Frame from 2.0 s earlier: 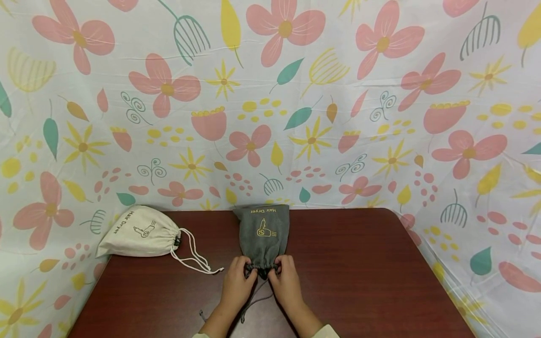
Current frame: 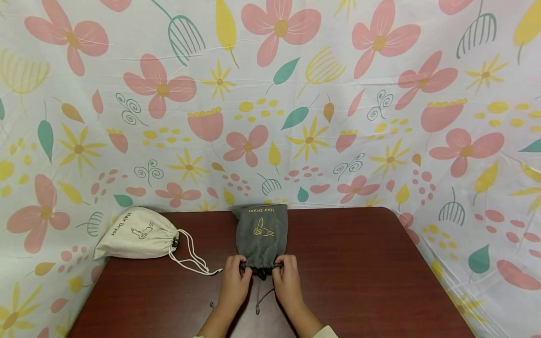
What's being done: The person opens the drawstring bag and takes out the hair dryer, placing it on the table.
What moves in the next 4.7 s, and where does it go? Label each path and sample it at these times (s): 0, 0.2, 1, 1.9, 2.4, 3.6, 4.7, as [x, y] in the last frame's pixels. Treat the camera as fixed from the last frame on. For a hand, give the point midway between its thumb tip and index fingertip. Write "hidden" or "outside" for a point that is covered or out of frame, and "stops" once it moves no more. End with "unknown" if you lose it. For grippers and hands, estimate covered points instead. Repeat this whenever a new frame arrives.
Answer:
left hand: [257, 264] [256, 264] [251, 262] [244, 261] [246, 263] [238, 261] [239, 263]
right hand: [286, 265] [286, 265] [289, 264] [291, 264] [288, 264] [293, 262] [300, 264]

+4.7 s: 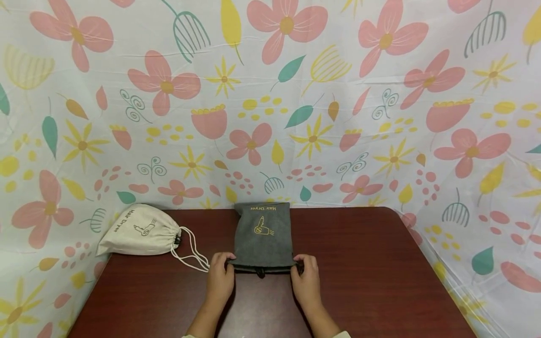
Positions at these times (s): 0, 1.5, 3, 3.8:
left hand: [241, 261] [243, 265] [260, 269] [267, 264]
right hand: [302, 263] [298, 265] [292, 265] [290, 266]

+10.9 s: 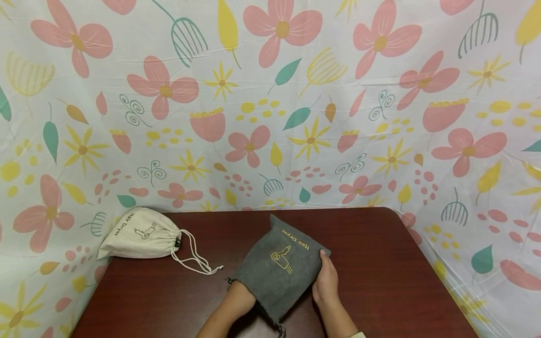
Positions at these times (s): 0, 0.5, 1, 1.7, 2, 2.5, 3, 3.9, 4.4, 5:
gray drawstring bag: [280, 269] [281, 268] [284, 268] [288, 267] [290, 266] [295, 262] [297, 260] [303, 258] [305, 258] [307, 256]
right hand: [329, 248] [331, 247] [333, 246] [336, 246] [339, 246] [346, 244] [350, 244] [358, 243] [359, 240] [362, 238]

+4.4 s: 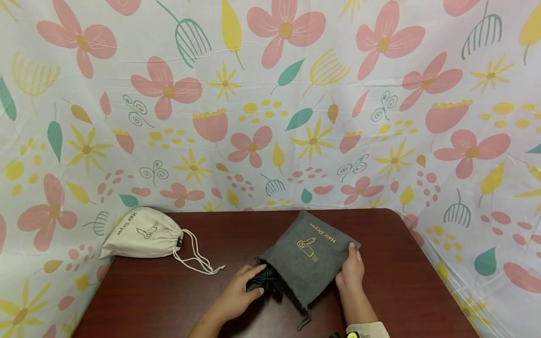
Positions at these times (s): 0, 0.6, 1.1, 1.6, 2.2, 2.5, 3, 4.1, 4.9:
dark green hair dryer: [274, 280] [275, 281] [276, 282] [277, 282] [279, 283] [280, 283] [281, 284] [282, 286] [284, 289]

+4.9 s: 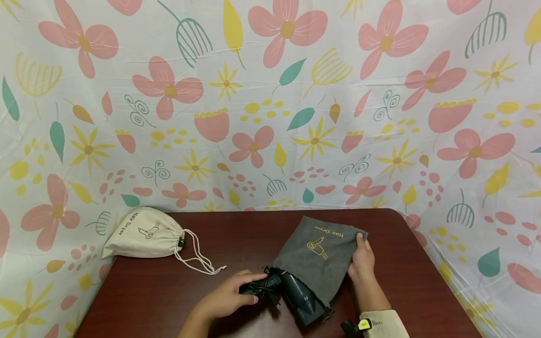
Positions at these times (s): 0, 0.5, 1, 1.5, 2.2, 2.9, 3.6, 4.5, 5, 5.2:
gray drawstring bag: [317, 256] [315, 256] [317, 255] [324, 254] [327, 254] stops
dark green hair dryer: [286, 289] [286, 295] [287, 296] [284, 292] [279, 285] [272, 270] [265, 258] [256, 244] [252, 241] [251, 241]
left hand: [272, 287] [274, 292] [274, 297] [269, 293] [265, 287] [260, 276] [254, 267] [249, 258] stops
right hand: [369, 230] [363, 228] [366, 227] [380, 230] [383, 231] [379, 231] [384, 233] [341, 240] [324, 250] [319, 253]

